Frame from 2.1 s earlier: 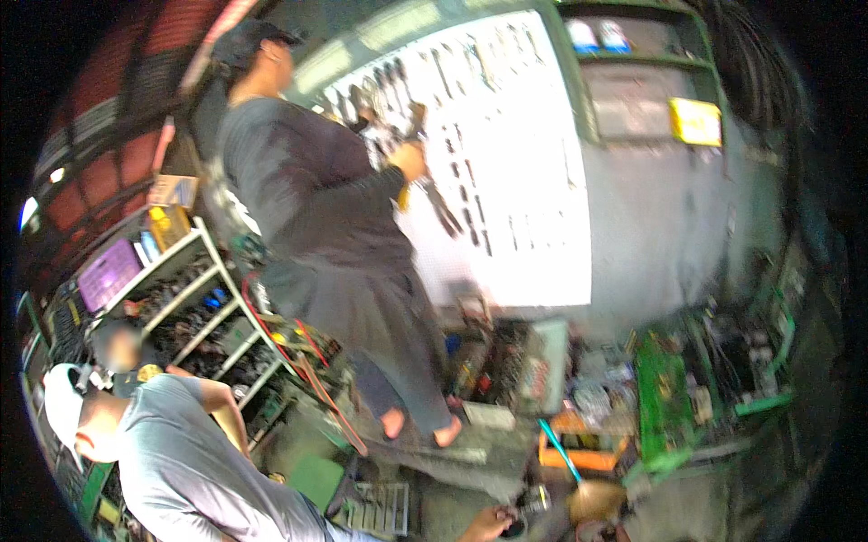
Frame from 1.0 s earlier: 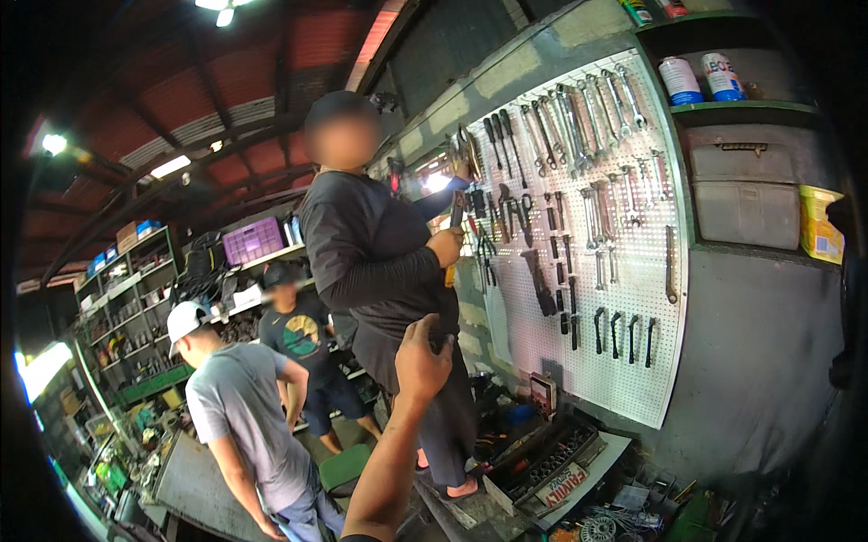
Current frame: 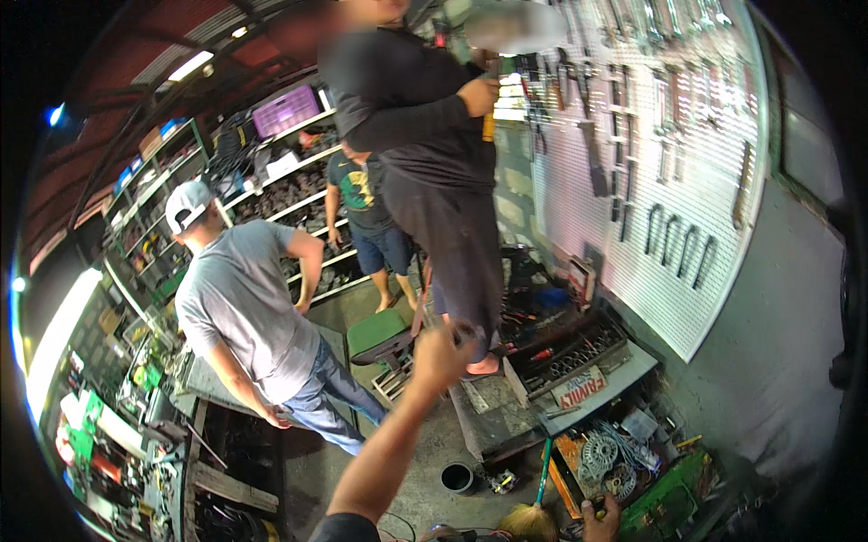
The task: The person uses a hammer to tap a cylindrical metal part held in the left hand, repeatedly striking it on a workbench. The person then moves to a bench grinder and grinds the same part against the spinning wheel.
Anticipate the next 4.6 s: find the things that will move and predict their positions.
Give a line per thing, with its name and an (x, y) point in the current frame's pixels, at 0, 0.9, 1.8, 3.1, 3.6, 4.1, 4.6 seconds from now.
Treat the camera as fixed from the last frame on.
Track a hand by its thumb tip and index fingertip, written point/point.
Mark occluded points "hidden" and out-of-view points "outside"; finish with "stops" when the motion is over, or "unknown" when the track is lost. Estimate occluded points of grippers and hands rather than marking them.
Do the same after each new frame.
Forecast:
yellow-handled pliers: (598, 512) (385, 436) (398, 464) (201, 488) (181, 513) (162, 505) (157, 493)
left hand: (472, 341)/(467, 329) (346, 512)/(343, 511) (352, 476)/(348, 478) (228, 505)/(224, 500) (194, 516)/(192, 520) (172, 509)/(164, 511) (171, 495)/(163, 491)
right hand: (583, 501)/(588, 503) (380, 438)/(390, 425) (399, 467)/(404, 465) (197, 488)/(200, 489) (181, 472)/(184, 471) (180, 463)/(179, 455) (180, 465)/(181, 459)

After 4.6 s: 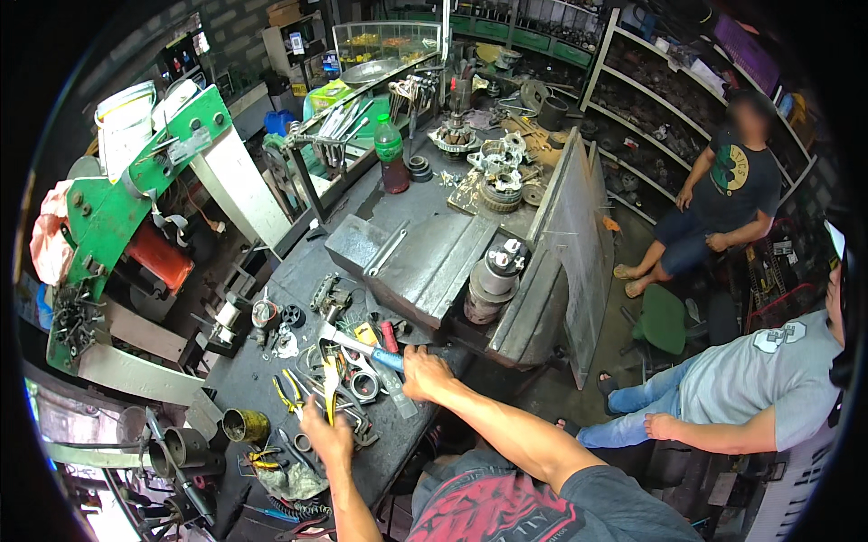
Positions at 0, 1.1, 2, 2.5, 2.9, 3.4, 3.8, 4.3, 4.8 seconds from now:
claw hammer with blue grip: (366, 351) (602, 165) (589, 203) (582, 199) (577, 202) (573, 203) (574, 199) (586, 213) (591, 215)
hollow cylindrical metal ring: (364, 386) (463, 270) (510, 260) (511, 273) stops
left hand: (337, 417)/(310, 397) (477, 307)/(420, 258) (524, 306)/(495, 230) (552, 300)/(498, 253) (549, 297)/(499, 253) (550, 290)/(500, 249) (550, 291)/(499, 250) (544, 290)/(495, 253) (541, 284)/(502, 246)
right hand: (413, 379)/(412, 358) (604, 201)/(581, 211) (601, 238)/(588, 251) (597, 236)/(585, 249) (591, 237)/(578, 252) (589, 236)/(576, 250) (596, 232)/(577, 245) (607, 258)/(593, 242) (603, 271)/(598, 256)

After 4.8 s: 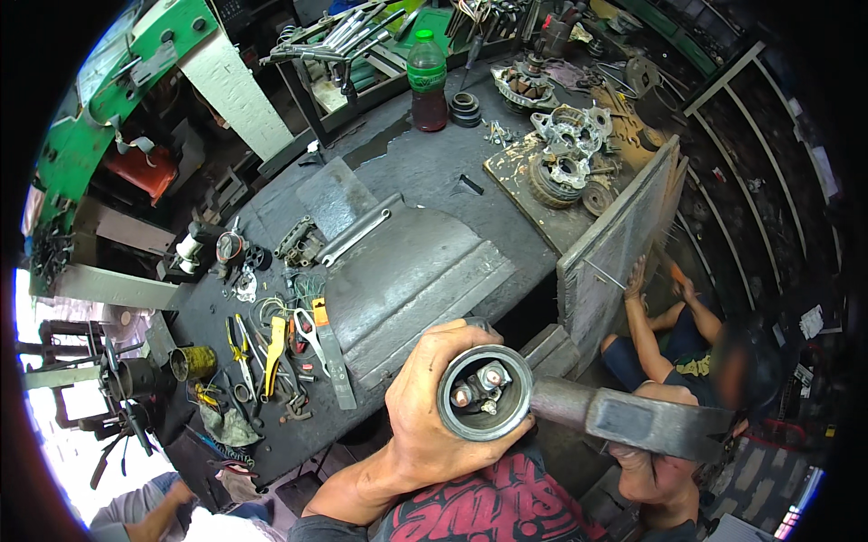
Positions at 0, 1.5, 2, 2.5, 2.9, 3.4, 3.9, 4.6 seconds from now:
claw hammer with blue grip: (643, 431) (714, 409) (680, 377) (662, 361) (653, 334) (627, 280) (626, 278) (638, 283)
hollow cylindrical metal ring: (486, 393) (481, 388) (524, 455) (484, 393) (476, 388) (480, 387) (476, 390) (486, 390)
left hand: (524, 406)/(492, 338) (525, 394)/(485, 338) (564, 437)/(544, 384) (529, 382)/(480, 326) (533, 379)/(467, 331) (527, 383)/(464, 335) (524, 386)/(451, 343) (527, 386)/(462, 339)
right hand: (611, 448)/(623, 412) (686, 436)/(695, 372) (685, 397)/(664, 363) (660, 376)/(643, 344) (636, 363)/(627, 322) (599, 334)/(588, 275) (600, 329)/(590, 278) (609, 331)/(611, 278)

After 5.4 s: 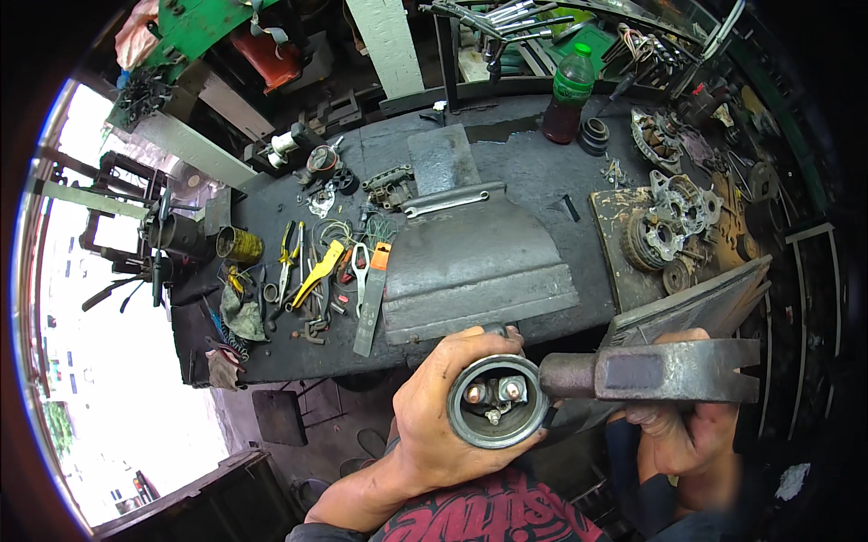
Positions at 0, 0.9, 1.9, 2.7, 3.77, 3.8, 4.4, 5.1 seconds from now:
claw hammer with blue grip: (665, 379) (679, 380) (614, 456) (547, 451) (514, 476) (514, 477) (517, 471) (608, 434)
hollow cylindrical metal ring: (498, 402) (498, 440) (395, 401) (409, 428) (340, 446) (340, 447) (342, 428) (474, 400)
left hand: (540, 419)/(506, 339) (566, 448)/(515, 367) (432, 399)/(399, 343) (429, 419)/(382, 381) (348, 442)/(355, 417) (351, 447)/(358, 423) (354, 451)/(352, 406) (538, 455)/(461, 301)
right hand: (621, 417)/(630, 380) (637, 412)/(660, 362) (609, 471)/(595, 447) (549, 466)/(537, 438) (518, 486)/(506, 456) (518, 488)/(505, 457) (532, 474)/(519, 459) (594, 452)/(581, 420)

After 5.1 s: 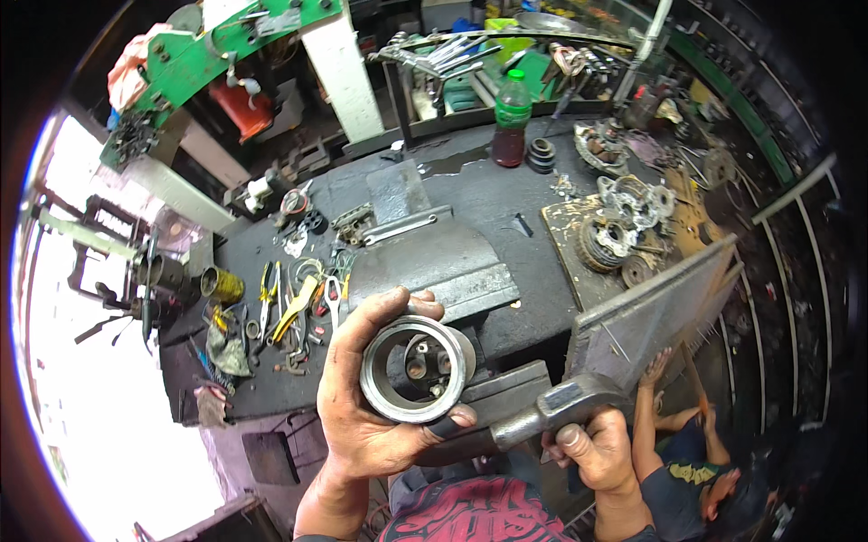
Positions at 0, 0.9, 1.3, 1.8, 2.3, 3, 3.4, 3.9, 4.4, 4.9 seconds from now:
claw hammer with blue grip: (572, 416) (631, 349) (616, 341) (636, 328) (652, 314) (620, 295) (575, 252) (549, 246) (538, 247) (539, 254)
hollow cylindrical metal ring: (414, 370) (451, 383) (453, 381) (460, 378) (352, 383) (432, 377) (454, 371) (462, 377) (455, 376) (455, 373)
left hand: (487, 425)/(393, 285) (493, 415)/(462, 328) (494, 410)/(460, 329) (491, 395)/(460, 329) (448, 425)/(341, 313) (505, 385)/(426, 326) (511, 383)/(430, 329) (508, 384)/(430, 329) (501, 367)/(432, 326) (500, 367)/(427, 322)
right hand: (559, 433)/(545, 408) (621, 375)/(620, 319) (576, 388)/(592, 338) (572, 383)/(591, 355) (631, 344)/(627, 312) (604, 328)/(597, 297) (568, 312)/(557, 232) (545, 302)/(532, 242) (532, 315)/(518, 261) (537, 334)/(506, 273)

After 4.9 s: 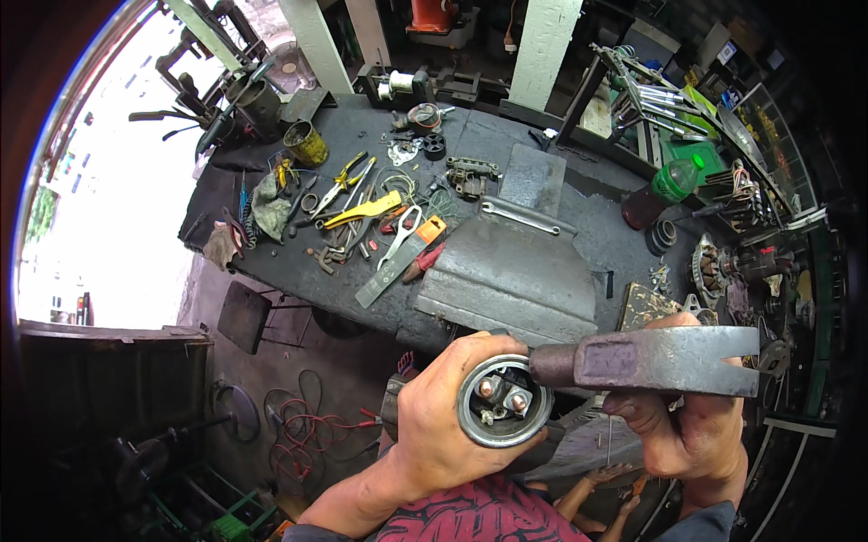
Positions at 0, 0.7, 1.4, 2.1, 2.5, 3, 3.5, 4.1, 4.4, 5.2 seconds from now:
claw hammer with blue grip: (654, 364) (713, 350) (671, 360) (653, 292) (642, 301) (641, 306) (665, 292) (688, 334) (679, 328) (682, 315)
hollow cylindrical metal ring: (505, 401) (474, 458) (483, 400) (503, 395) (503, 404) (499, 407) (504, 390) (416, 393) (488, 408) (502, 402)
left hand: (540, 418)/(518, 343) (564, 471)/(514, 386) (550, 434)/(493, 344) (543, 421)/(506, 347) (543, 428)/(504, 347) (544, 431)/(498, 348) (544, 419)/(506, 343) (452, 470)/(394, 328) (558, 458)/(491, 350) (544, 423)/(507, 348)
right hand: (599, 423)/(620, 359) (688, 382)/(698, 330) (654, 378)/(652, 354) (601, 377)/(610, 282) (596, 376)/(603, 318) (597, 373)/(601, 315) (628, 355)/(621, 304) (670, 358)/(676, 319) (663, 352)/(669, 314) (627, 386)/(646, 314)

